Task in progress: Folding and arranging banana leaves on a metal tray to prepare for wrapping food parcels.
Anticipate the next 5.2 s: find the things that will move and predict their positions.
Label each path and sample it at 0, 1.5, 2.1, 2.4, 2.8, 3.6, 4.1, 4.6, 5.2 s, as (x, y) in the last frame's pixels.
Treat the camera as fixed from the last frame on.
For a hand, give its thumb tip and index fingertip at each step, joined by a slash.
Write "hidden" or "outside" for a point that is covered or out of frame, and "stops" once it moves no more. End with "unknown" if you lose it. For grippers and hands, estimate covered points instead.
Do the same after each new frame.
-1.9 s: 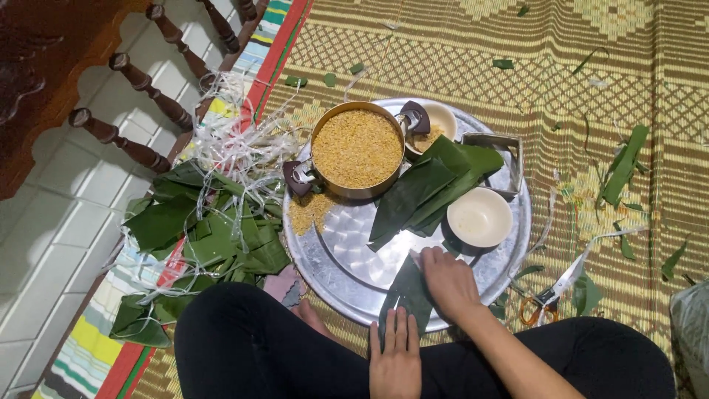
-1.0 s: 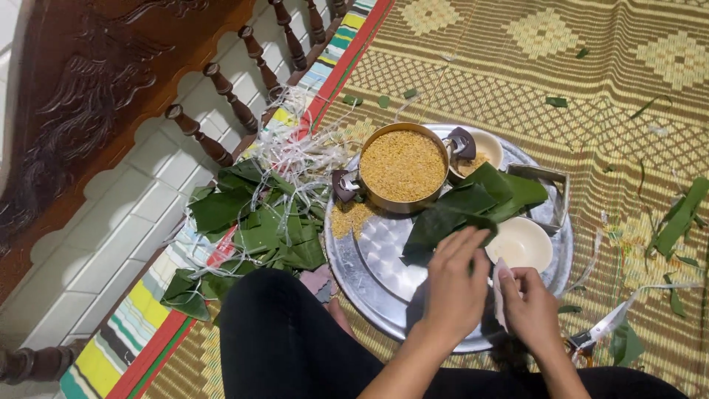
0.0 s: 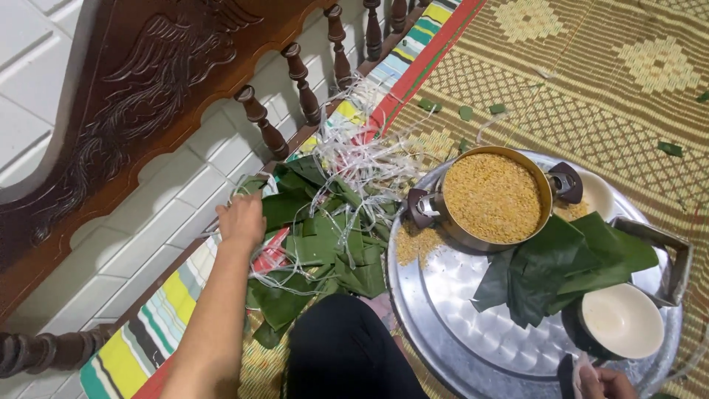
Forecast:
small pink cloth: (586, 377) (518, 381) (526, 361) (496, 380) (524, 351) (525, 368) (524, 344) (491, 352) (504, 357)
rectangular banana leaf piece: (250, 186) (507, 384) (506, 390) (500, 388) (504, 388) (501, 392) (500, 389) (490, 389) (489, 386)
left hand: (255, 220)/(255, 201) outside outside outside outside outside outside outside outside
right hand: (585, 369)/(589, 378) (530, 386)/(532, 380) (533, 368)/(538, 361) (510, 389)/(504, 375) (538, 370)/(536, 359) (535, 390)/(525, 366) (534, 355)/(531, 341) (502, 358)/(505, 350) (523, 379)/(520, 354)

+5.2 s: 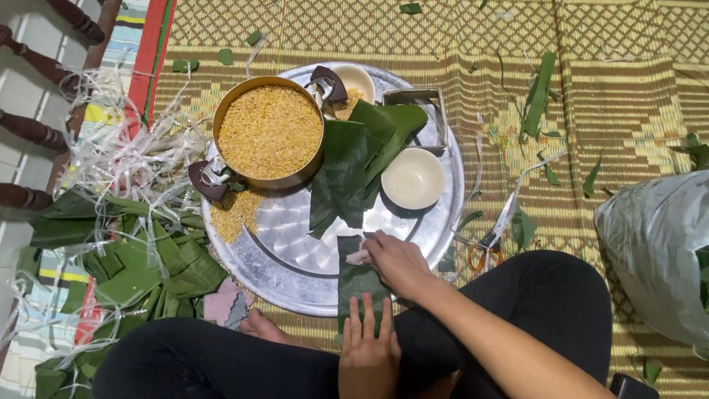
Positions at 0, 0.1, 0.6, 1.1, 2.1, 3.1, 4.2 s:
small pink cloth: (358, 256) (359, 245) (415, 231) (422, 223) (353, 268) (362, 249) (414, 240)
left hand: (390, 337)/(388, 302) (388, 338)/(389, 302) (379, 335)/(379, 292) (370, 323)/(350, 301) (400, 337)/(372, 303) (396, 335)/(371, 300) (363, 286)/(354, 258)
right hand: (378, 264)/(368, 246) (370, 248)/(371, 237) (411, 233)/(416, 223) (419, 221)/(421, 213) (361, 272)/(360, 261) (370, 255)/(374, 244) (412, 242)/(417, 235)

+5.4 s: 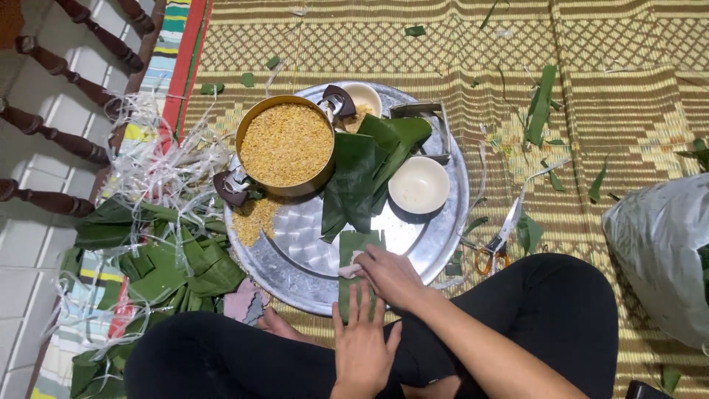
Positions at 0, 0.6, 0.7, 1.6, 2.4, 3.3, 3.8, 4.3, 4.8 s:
small pink cloth: (351, 267) (347, 265) (349, 251) (370, 252) (376, 261) (378, 262) (376, 262) (369, 269) (352, 270)
right hand: (364, 275)/(360, 261) (359, 267)/(358, 255) (359, 254)/(361, 243) (378, 258)/(384, 249) (384, 278)/(387, 257) (386, 281)/(385, 261) (385, 282)/(383, 262) (376, 280)/(380, 267) (355, 268)/(367, 264)

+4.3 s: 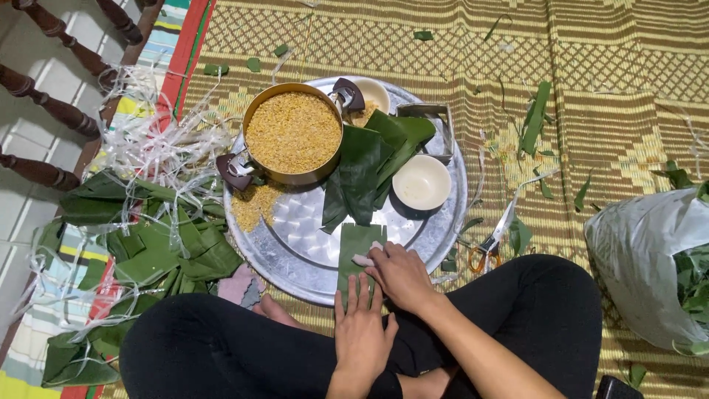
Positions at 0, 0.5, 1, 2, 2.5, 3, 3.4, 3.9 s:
small pink cloth: (363, 260) (348, 260) (340, 266) (342, 263) (344, 252) (349, 237) (343, 248) (352, 238)
rectangular banana leaf piece: (359, 269) (352, 274) stops
left hand: (392, 321)/(375, 284) (385, 324)/(368, 290) (381, 327)/(367, 291) (376, 324)/(361, 290) stops
right hand: (370, 271)/(374, 259) (352, 258)/(362, 254) (347, 264)/(359, 259) (350, 268)/(357, 258) (353, 257)/(361, 249) (351, 245)/(363, 240) (349, 252)/(359, 244) (359, 244)/(367, 236)

